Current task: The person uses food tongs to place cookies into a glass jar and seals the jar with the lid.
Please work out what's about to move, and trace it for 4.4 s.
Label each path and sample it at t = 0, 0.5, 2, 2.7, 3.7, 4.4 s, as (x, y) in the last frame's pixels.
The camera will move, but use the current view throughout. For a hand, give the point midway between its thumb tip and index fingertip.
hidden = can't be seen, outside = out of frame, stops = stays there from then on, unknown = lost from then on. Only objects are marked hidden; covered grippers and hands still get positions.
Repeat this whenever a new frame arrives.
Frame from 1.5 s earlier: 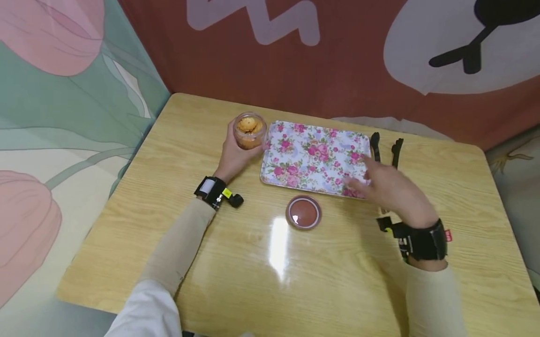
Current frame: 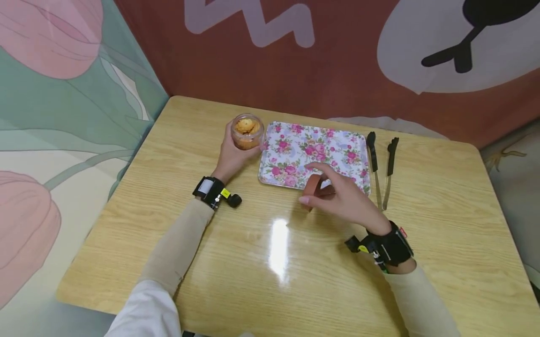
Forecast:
clear glass jar of cookies: (246, 132) (248, 134) (305, 202) (302, 208) (295, 204) (268, 161)
round reddish-brown jar lid: (313, 191) (320, 168) (316, 196) (312, 202) (302, 201) (272, 153)
left hand: (253, 133) (255, 133) (315, 206) (310, 208) (307, 205) (283, 164)
right hand: (309, 187) (336, 177) (311, 200) (309, 208) (289, 199) (312, 168)

